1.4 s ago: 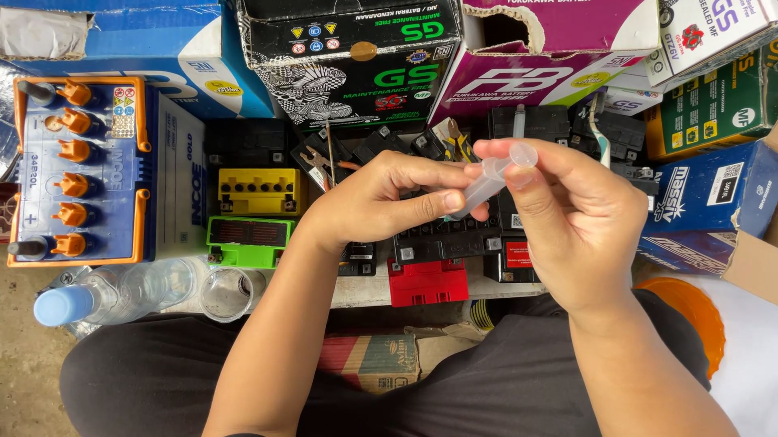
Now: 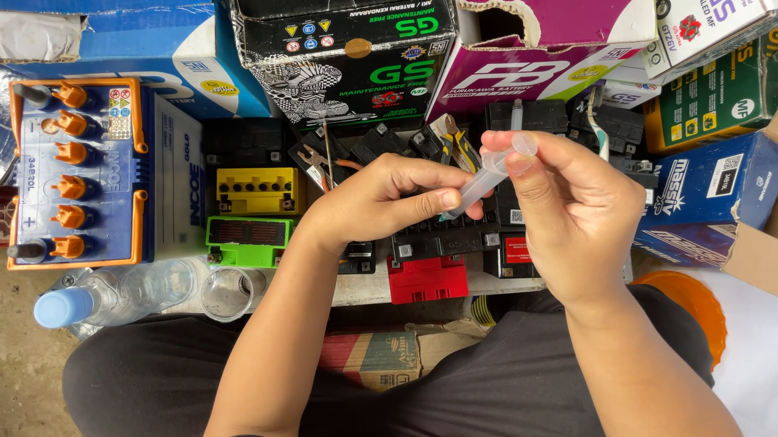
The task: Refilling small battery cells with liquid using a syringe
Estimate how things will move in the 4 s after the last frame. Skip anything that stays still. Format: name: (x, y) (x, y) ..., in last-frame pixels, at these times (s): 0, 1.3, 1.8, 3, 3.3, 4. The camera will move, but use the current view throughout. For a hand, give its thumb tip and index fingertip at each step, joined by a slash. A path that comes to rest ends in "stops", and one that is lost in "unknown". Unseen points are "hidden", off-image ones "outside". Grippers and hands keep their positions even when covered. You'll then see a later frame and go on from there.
clear plastic syringe with green needle hub: (489, 178) (494, 180) (496, 179) (526, 240) (351, 330) (284, 356)
left hand: (454, 202)/(479, 199) (454, 205)/(478, 199) (453, 207)/(478, 199) (361, 336)/(364, 322) (306, 343)/(346, 308) (257, 349)/(290, 347)
right hand: (509, 161)/(506, 138) (518, 160)/(512, 138) (524, 159)/(517, 134) (540, 262)/(556, 220) (371, 353)/(357, 325) (319, 403)/(295, 349)

